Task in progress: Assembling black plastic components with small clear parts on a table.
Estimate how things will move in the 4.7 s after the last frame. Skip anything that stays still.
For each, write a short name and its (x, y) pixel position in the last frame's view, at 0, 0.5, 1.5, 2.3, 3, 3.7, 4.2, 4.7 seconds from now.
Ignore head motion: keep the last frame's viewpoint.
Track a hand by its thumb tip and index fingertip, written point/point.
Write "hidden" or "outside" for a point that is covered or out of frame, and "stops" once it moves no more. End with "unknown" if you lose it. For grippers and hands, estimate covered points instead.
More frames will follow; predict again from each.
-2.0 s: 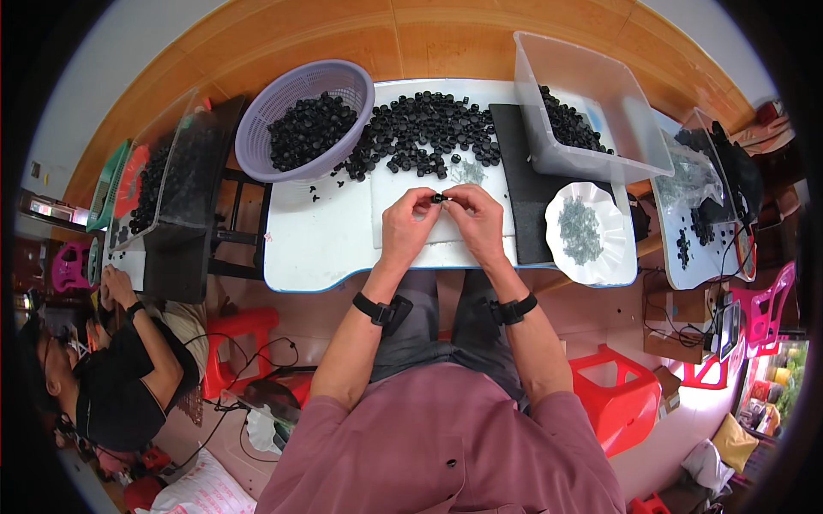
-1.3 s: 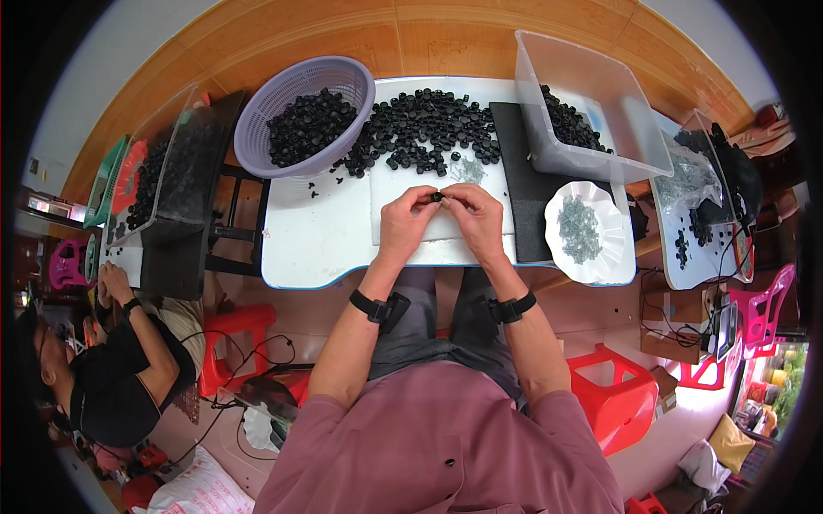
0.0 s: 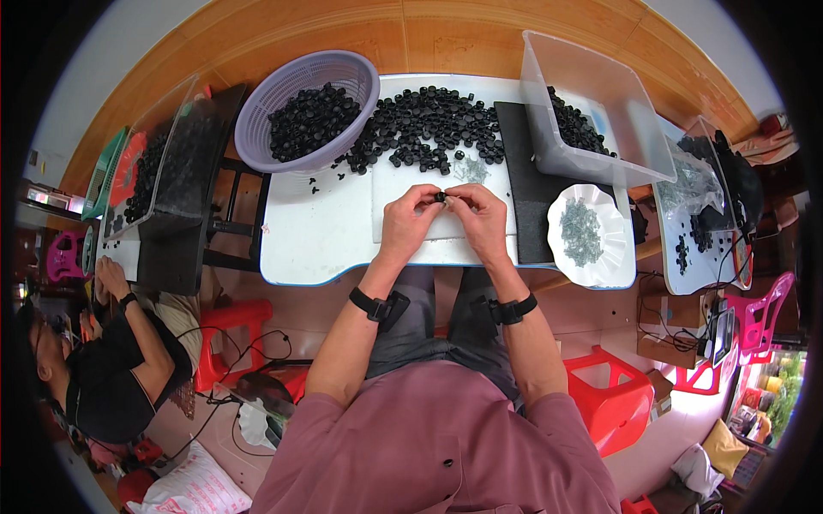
left hand: (441, 202)/(436, 189) (443, 204)/(436, 191) (435, 200)/(432, 188) (429, 194)/(432, 188) (439, 205)/(438, 194) (432, 201)/(434, 191) (434, 199)/(433, 189) (370, 153)/(369, 139)
right hand: (450, 199)/(448, 191) (449, 199)/(448, 193) (451, 206)/(438, 190) (446, 211)/(431, 188) (445, 203)/(445, 197) (445, 198)/(445, 195) (453, 201)/(453, 199) (484, 182)/(486, 173)

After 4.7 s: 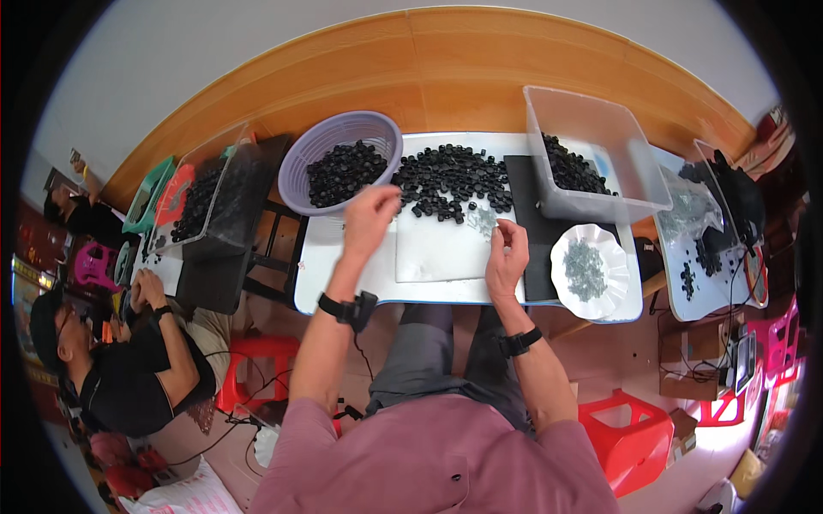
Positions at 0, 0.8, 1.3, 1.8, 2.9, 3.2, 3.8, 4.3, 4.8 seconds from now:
left hand: (396, 204)/(396, 192) (448, 237)/(445, 228) (451, 238)/(453, 226) (453, 241)/(454, 230) (456, 247)/(455, 238) (454, 245)/(454, 236) stops
right hand: (496, 231)/(498, 223) (487, 233)/(487, 230) (481, 226)/(481, 225) (480, 224)/(478, 223) (464, 241)/(464, 237) stops

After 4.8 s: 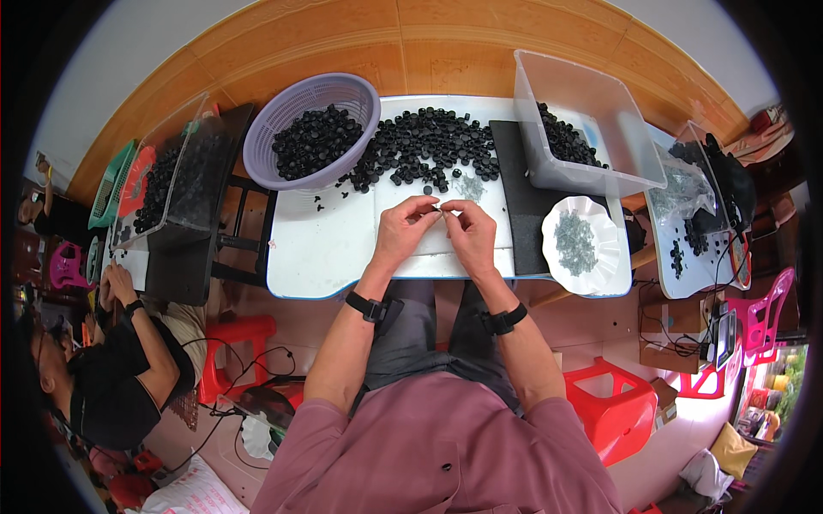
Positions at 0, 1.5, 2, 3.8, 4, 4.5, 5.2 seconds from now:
black plastic cap: hidden hidden (429, 188) (433, 207) stops
left hand: (437, 218)/(435, 199) (433, 213)/(436, 202) (430, 196)/(430, 182) (431, 214)/(433, 198) stops

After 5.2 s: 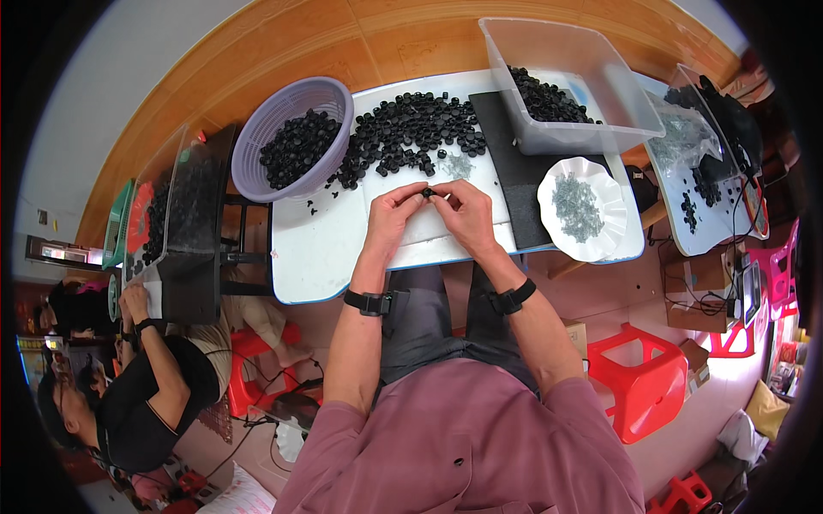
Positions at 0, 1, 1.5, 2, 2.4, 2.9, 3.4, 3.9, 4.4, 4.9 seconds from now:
left hand: (421, 197)/(425, 185) (421, 191)/(425, 183) (422, 193)/(423, 181) (423, 193)/(424, 183) (424, 195)/(426, 186) (432, 198)/(425, 186) (432, 199)/(427, 188) (433, 201)/(429, 190) (435, 200)/(435, 192) (385, 175)/(383, 167)
right hand: (435, 198)/(435, 189) (439, 194)/(435, 187) (436, 194)/(434, 190) (436, 194)/(435, 191) (437, 196)/(434, 192) (437, 196)/(431, 190) (438, 196)/(436, 194) (439, 198)/(436, 193) (448, 192)/(443, 188) (451, 186)/(448, 182)

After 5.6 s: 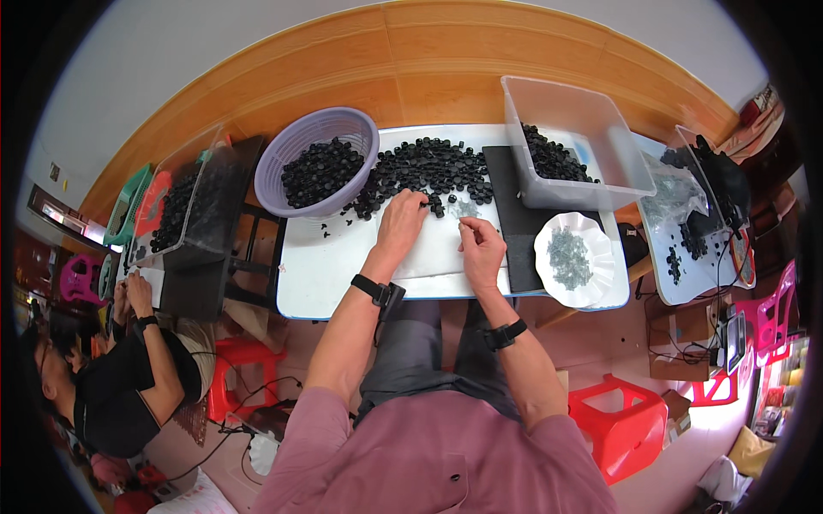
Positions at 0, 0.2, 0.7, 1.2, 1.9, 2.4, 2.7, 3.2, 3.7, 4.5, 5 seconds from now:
black plastic ring: (423, 204) (428, 209) (418, 217) (422, 216) (422, 212) (422, 210) (421, 208) (421, 209) (409, 206) (419, 210) (441, 222)
small white stick tool: (463, 224) (464, 224) (467, 224) (480, 227) (487, 233) (492, 237) (487, 234) (483, 228) (480, 221) (482, 228) (473, 222)
left hand: (426, 211)/(424, 203) (425, 215)/(422, 206) (425, 222)/(421, 213) (424, 221)/(426, 210) (435, 221)/(434, 205) (423, 213)/(426, 203) (420, 211)/(423, 202) (421, 212)/(424, 201) (410, 212)/(412, 200) (420, 215)/(418, 204) (439, 228)/(441, 215)

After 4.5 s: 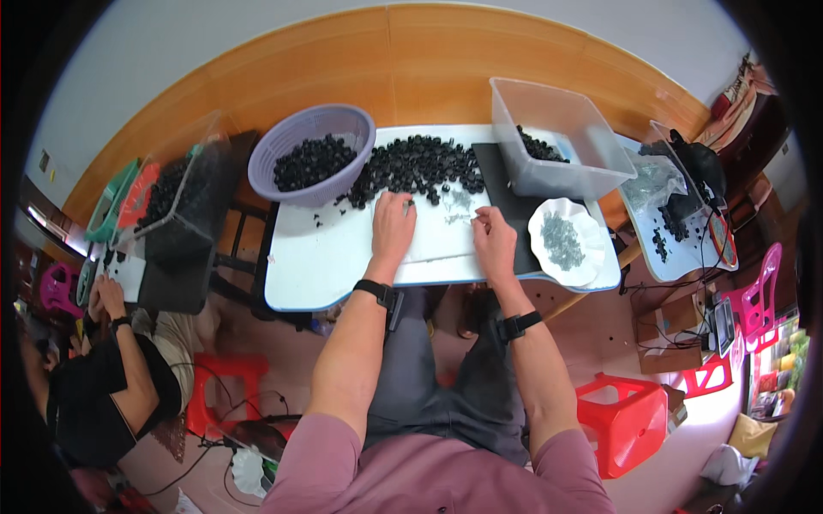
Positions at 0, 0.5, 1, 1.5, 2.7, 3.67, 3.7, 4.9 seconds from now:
black plastic ring: (410, 203) (433, 213) (440, 219) (434, 219) (440, 217) (464, 217) (463, 218) (449, 216)
black plastic cap: hidden hidden hidden hidden hidden (416, 209) (413, 211) (431, 219)
small white stick tool: (473, 218) (465, 212) (448, 216) (443, 217) hidden (458, 215) (457, 216) (450, 220)
left hand: (411, 208)/(409, 197) (431, 218)/(433, 206) (440, 226)/(440, 215) (437, 224)/(436, 215) (435, 222)/(435, 212) (421, 215)/(410, 206) (417, 217)/(407, 207) (435, 227)/(430, 213)
right hand: (477, 220)/(479, 213) (468, 212)/(465, 207) (451, 217)/(449, 214) (448, 219)/(446, 214) (446, 223)/(443, 215) (456, 216)/(457, 207) (455, 217)/(456, 208) (450, 222)/(450, 213)

